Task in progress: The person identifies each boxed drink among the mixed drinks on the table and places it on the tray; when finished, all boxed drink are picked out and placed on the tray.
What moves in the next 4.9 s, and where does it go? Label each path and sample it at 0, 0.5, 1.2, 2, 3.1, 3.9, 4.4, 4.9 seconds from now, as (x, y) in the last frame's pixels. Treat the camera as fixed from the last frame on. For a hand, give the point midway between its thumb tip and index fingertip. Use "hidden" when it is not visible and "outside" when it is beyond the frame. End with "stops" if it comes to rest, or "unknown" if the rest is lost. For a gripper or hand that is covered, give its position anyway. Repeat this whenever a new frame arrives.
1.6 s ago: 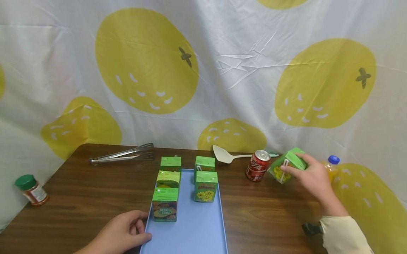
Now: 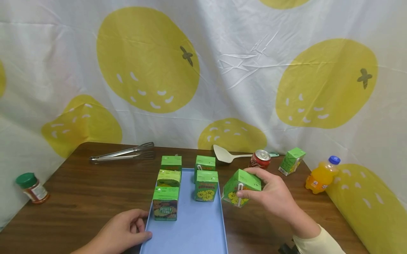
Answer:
green drink carton: (240, 188) (225, 195) (212, 201) (207, 204) stops
right hand: (240, 179) (224, 188) (208, 195) (204, 196) (206, 197) (217, 192) (233, 179) (251, 163)

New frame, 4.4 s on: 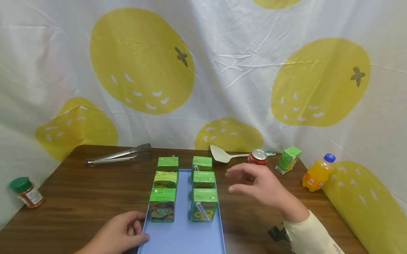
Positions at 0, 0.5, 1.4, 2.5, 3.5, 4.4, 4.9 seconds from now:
green drink carton: (288, 160) (288, 160) (288, 160) (285, 160) (282, 160) (281, 163) (281, 165)
right hand: (230, 179) (247, 162) (270, 150) (277, 148) (278, 149) (279, 153) (280, 156)

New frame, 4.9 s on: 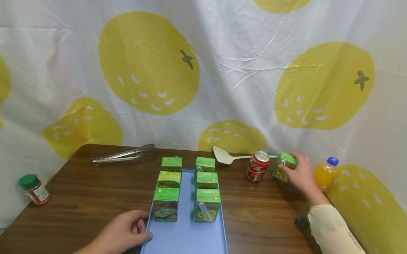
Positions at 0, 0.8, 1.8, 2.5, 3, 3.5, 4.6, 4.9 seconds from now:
green drink carton: (284, 167) (284, 169) (284, 170) (286, 166) (288, 159) (276, 161) (234, 198) (226, 205)
right hand: (282, 158) (284, 161) (282, 160) (284, 156) (288, 149) (275, 152) (233, 187) (223, 196)

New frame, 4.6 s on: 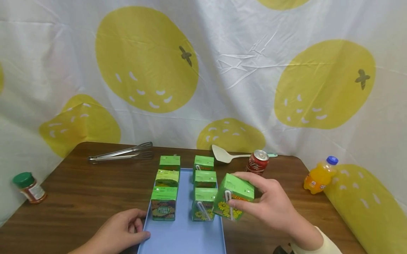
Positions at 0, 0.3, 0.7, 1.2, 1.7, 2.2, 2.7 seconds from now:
green drink carton: (233, 197) (224, 205) (215, 217) (208, 226) (206, 230) stops
right hand: (231, 186) (222, 195) (212, 207) (204, 217) (201, 222) stops

